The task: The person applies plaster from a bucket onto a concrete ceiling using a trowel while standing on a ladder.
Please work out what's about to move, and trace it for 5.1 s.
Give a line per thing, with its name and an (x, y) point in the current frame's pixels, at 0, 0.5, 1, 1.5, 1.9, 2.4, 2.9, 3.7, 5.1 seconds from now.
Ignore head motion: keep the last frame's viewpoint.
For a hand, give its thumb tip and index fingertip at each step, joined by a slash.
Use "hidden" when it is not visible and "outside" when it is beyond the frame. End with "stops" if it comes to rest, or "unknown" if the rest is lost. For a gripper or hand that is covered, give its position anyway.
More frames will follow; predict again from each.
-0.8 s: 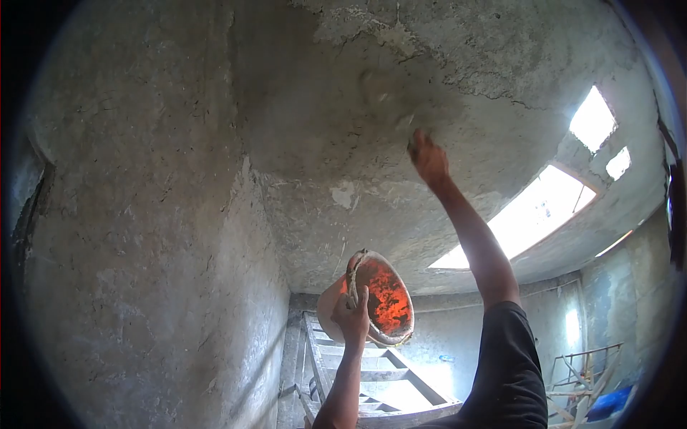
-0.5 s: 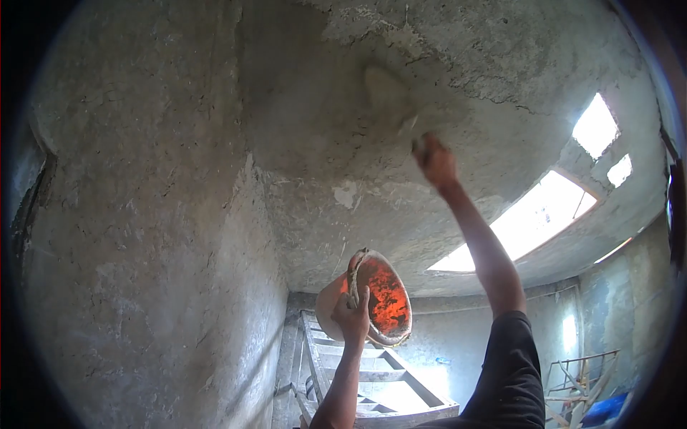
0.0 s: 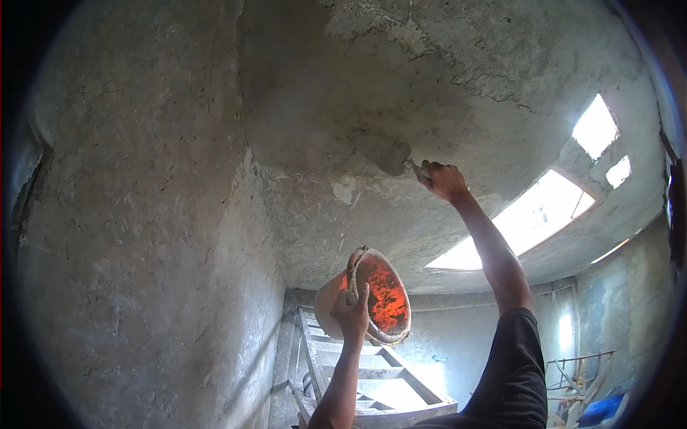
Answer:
orange plaster bucket: (365, 297) (368, 298) (367, 306) (423, 340) (442, 359) (458, 374) (459, 377) (465, 379) (437, 376)
metal trowel: (397, 160) (408, 137) (442, 284) (435, 340) (420, 345) (421, 358) (443, 352) (423, 365) (448, 394)
left hand: (367, 287)/(357, 297) (368, 286)/(358, 299) (372, 294)/(360, 304) (409, 335)/(390, 330) (413, 367)/(406, 350) (436, 378)/(424, 378) (434, 384)/(425, 374) (439, 398)/(435, 379) (392, 382)/(385, 374)
right hand: (421, 173)/(427, 161) (421, 169)/(427, 159) (445, 322)/(450, 312) (449, 373)/(454, 358) (429, 372)/(434, 355) (421, 394)/(424, 376) (454, 383)/(457, 367) (437, 392)/(440, 372) outside/(436, 426)

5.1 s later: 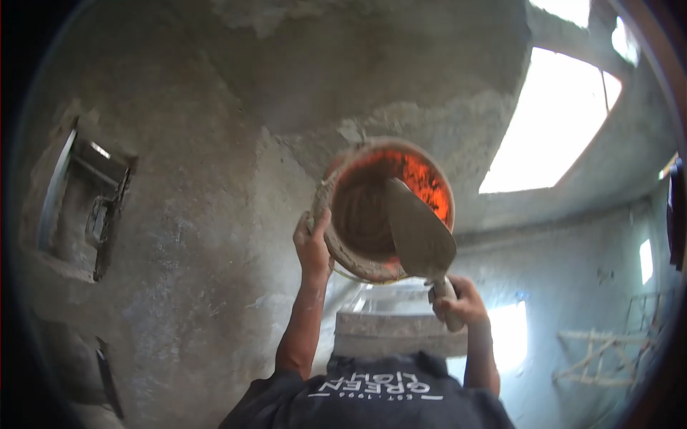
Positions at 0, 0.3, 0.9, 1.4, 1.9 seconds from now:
orange plaster bucket: (382, 210) (366, 198) (362, 193) (367, 201) (368, 202)
metal trowel: (424, 241) (408, 175) (361, 47) (366, 40) (339, 56)
left hand: (326, 209)/(326, 209) (331, 199)/(333, 203) (351, 191)/(352, 204) (355, 197)/(356, 208) (357, 198)/(358, 207)
right hand: (440, 303)/(432, 288) (419, 220)/(419, 211) (366, 83)/(373, 69) (373, 74)/(380, 60) (354, 93)/(356, 77)

